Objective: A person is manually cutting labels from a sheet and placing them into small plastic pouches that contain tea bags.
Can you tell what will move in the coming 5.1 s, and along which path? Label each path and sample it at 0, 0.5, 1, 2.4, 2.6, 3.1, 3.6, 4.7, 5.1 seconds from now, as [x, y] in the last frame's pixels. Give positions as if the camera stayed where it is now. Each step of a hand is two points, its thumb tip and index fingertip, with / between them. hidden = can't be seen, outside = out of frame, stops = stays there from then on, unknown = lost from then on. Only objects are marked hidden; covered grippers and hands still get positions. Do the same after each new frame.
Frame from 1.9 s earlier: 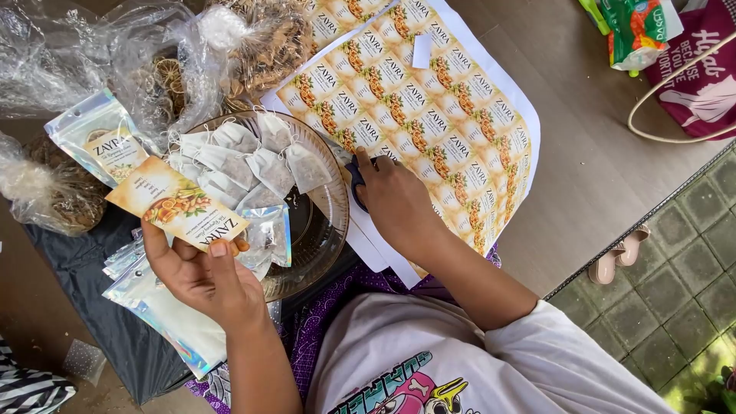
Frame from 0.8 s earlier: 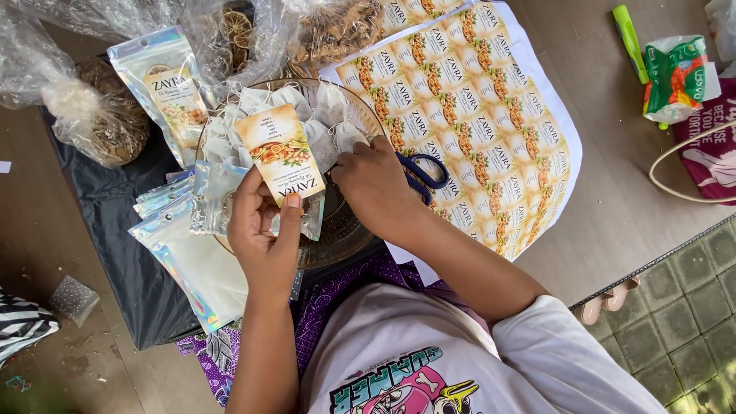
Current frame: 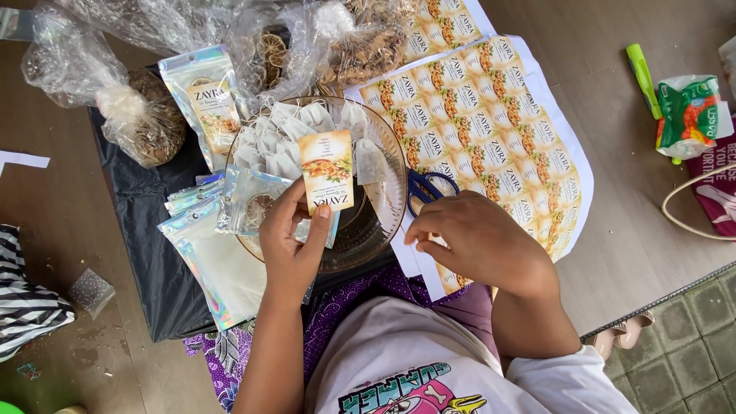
cut ZAYRA paper label: [327, 171] [349, 217] [320, 212] [321, 231] [322, 228] [380, 117] [360, 122] [351, 141] [366, 147]
holographic pouch with tea bags and citrus slices: [267, 208] [267, 208] [274, 212] [297, 190] [295, 188] [315, 212] [321, 218] [321, 217] [326, 228]
left hand: [324, 206]/[311, 172] [333, 230]/[340, 193] [270, 226]/[227, 173] [238, 155]/[335, 143] [257, 158]/[332, 149] [292, 173]/[357, 186] [308, 187]/[364, 185] [309, 193]/[333, 168] [313, 199]/[372, 192]
right hand: [417, 244]/[429, 248] [357, 218]/[348, 200] [336, 205]/[332, 199] [328, 218]/[328, 219] [331, 217]/[329, 218] [393, 121]/[401, 111] [374, 116]/[382, 105] [360, 134]/[360, 120] [371, 162]/[360, 157]

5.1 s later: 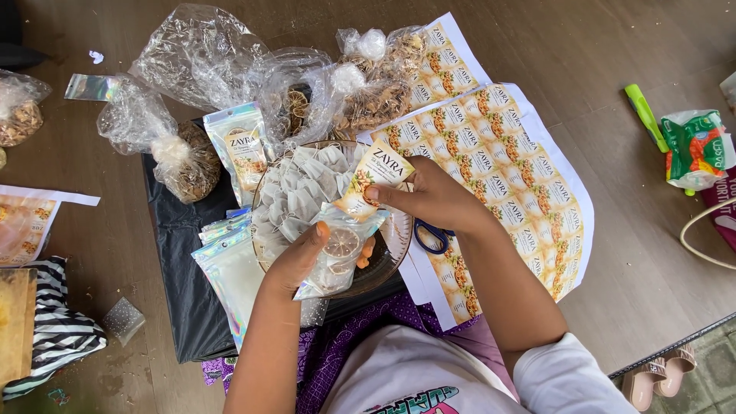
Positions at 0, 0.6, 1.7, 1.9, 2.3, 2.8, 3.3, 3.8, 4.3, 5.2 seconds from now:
cut ZAYRA paper label: [371, 181] [362, 194] [347, 189] [345, 192] [345, 188] [340, 192] [343, 197] [359, 140] [360, 152] [353, 175]
holographic pouch with tea bags and citrus slices: [336, 251] [334, 255] [329, 252] [327, 251] [329, 250] [332, 250] [331, 244] [321, 195] [321, 181] [324, 182]
left hand: [325, 224]/[378, 220] [328, 221]/[375, 226] [319, 215]/[357, 195] [316, 214]/[354, 194] [317, 214]/[359, 196] [310, 213]/[360, 210] [300, 206]/[368, 205] [222, 197]/[315, 162] [310, 200]/[289, 173] [315, 204]/[297, 178]
right hand: [375, 193]/[367, 189] [358, 223]/[362, 190] [349, 216]/[342, 199] [358, 205]/[358, 187] [349, 208]/[341, 192] [350, 212]/[352, 187] [352, 184]/[355, 189] [363, 155]/[366, 135] [395, 138]/[386, 155] [369, 179]/[378, 168]

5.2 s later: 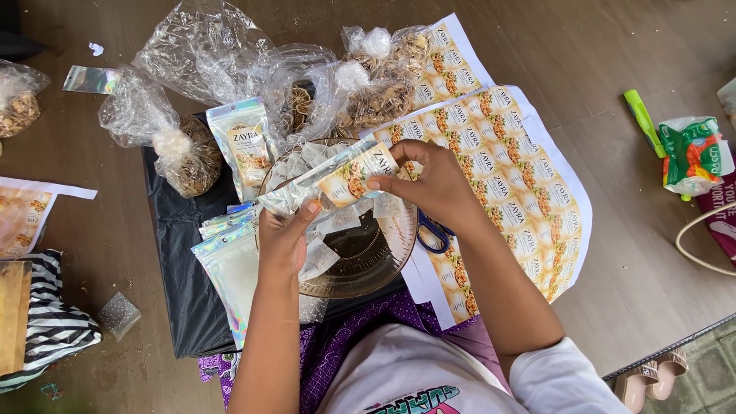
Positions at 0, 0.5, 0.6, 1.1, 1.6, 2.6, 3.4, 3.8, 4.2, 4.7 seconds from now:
cut ZAYRA paper label: [358, 176] [349, 182] [348, 184] [341, 188] [336, 190] [328, 190] [358, 195] [353, 205] [344, 202] [338, 210]
holographic pouch with tea bags and citrus slices: [329, 183] [330, 186] [330, 186] [327, 186] [325, 187] [323, 183] [356, 183] [351, 192] [343, 192] [330, 197]
left hand: [319, 204]/[301, 178] [274, 191]/[291, 179] [272, 193]/[290, 183] [271, 191]/[292, 183] [268, 188]/[293, 181] [287, 190]/[301, 182] [342, 206]/[339, 185] [356, 220]/[346, 190] [346, 212]/[335, 187] [323, 194]/[319, 174]
right hand: [375, 181]/[384, 170] [377, 181]/[387, 175] [375, 180]/[384, 175] [372, 178]/[379, 173] [368, 181]/[377, 176] [357, 176]/[356, 173] [374, 169]/[375, 161] [355, 182]/[356, 168] [338, 176]/[332, 175] [327, 176]/[300, 139]

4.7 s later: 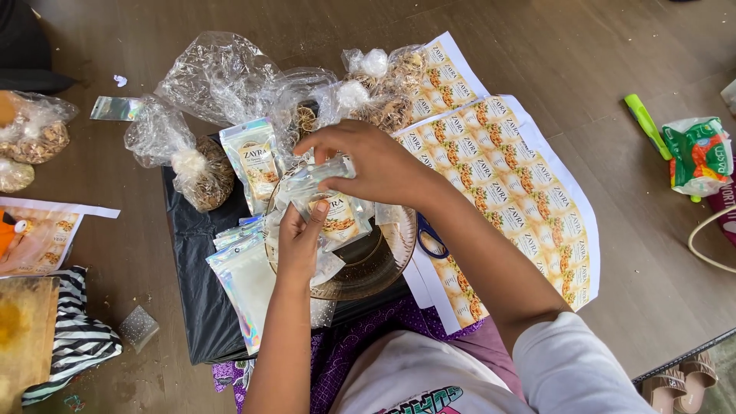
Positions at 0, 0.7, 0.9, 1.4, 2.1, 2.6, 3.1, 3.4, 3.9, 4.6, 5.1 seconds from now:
left hand: [324, 203]/[320, 185] [306, 196]/[305, 185] [309, 191]/[310, 184] [307, 201]/[324, 193] [295, 204]/[306, 191] [303, 200]/[304, 187] [301, 196]/[309, 198] [303, 190]/[309, 192] [304, 192]/[309, 190] [313, 192]/[309, 199] [313, 196]/[312, 198]
right hand: [324, 185]/[299, 152] [336, 176]/[341, 144] [335, 180]/[337, 157] [326, 199]/[319, 191] [327, 192]/[335, 186] [326, 186]/[331, 162] [331, 183]/[330, 164] [333, 184]/[332, 167] [334, 181]/[336, 181] [334, 180]/[335, 180] [332, 184]/[331, 170]

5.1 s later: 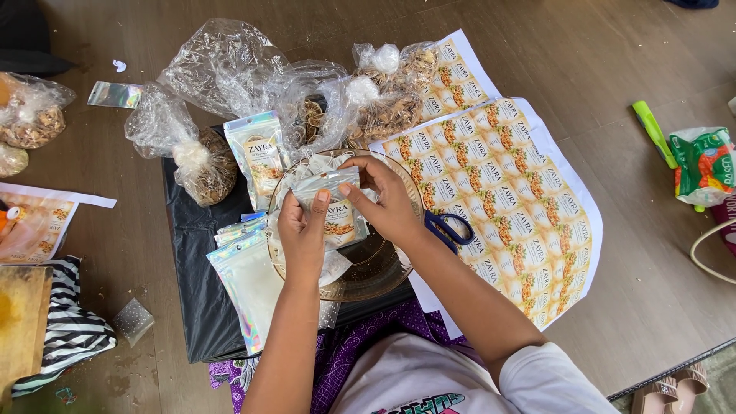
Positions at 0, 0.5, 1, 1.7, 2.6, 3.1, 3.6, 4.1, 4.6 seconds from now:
cut ZAYRA paper label: [338, 221] [339, 221] [338, 223] [338, 236] [342, 226] [348, 227] [343, 222] [346, 218] [340, 224]
right hand: [343, 184]/[342, 170] [348, 179]/[342, 175] [348, 188]/[340, 174] [339, 198]/[347, 196] [345, 183]/[350, 190] [350, 182]/[358, 192] [345, 182]/[346, 186] [347, 177]/[345, 179] [338, 188]/[345, 187]

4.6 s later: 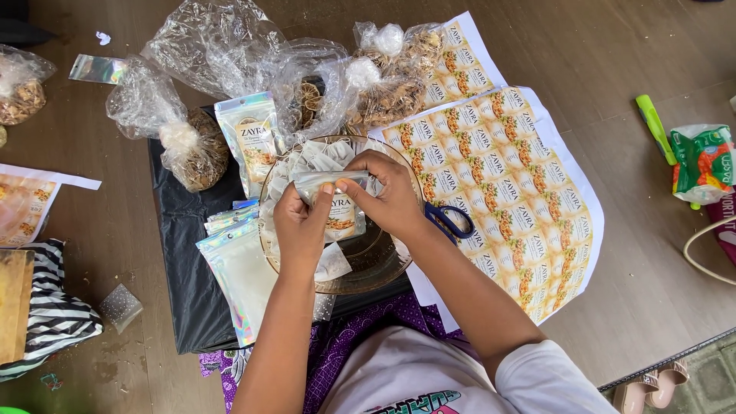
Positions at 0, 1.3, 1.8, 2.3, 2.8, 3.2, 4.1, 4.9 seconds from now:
left hand: [326, 188]/[323, 192] [311, 180]/[314, 181] [310, 177]/[311, 185] [309, 176]/[309, 191] [326, 178]/[322, 182] [325, 178]/[321, 178] [327, 184]/[328, 181] [301, 174]/[313, 190]

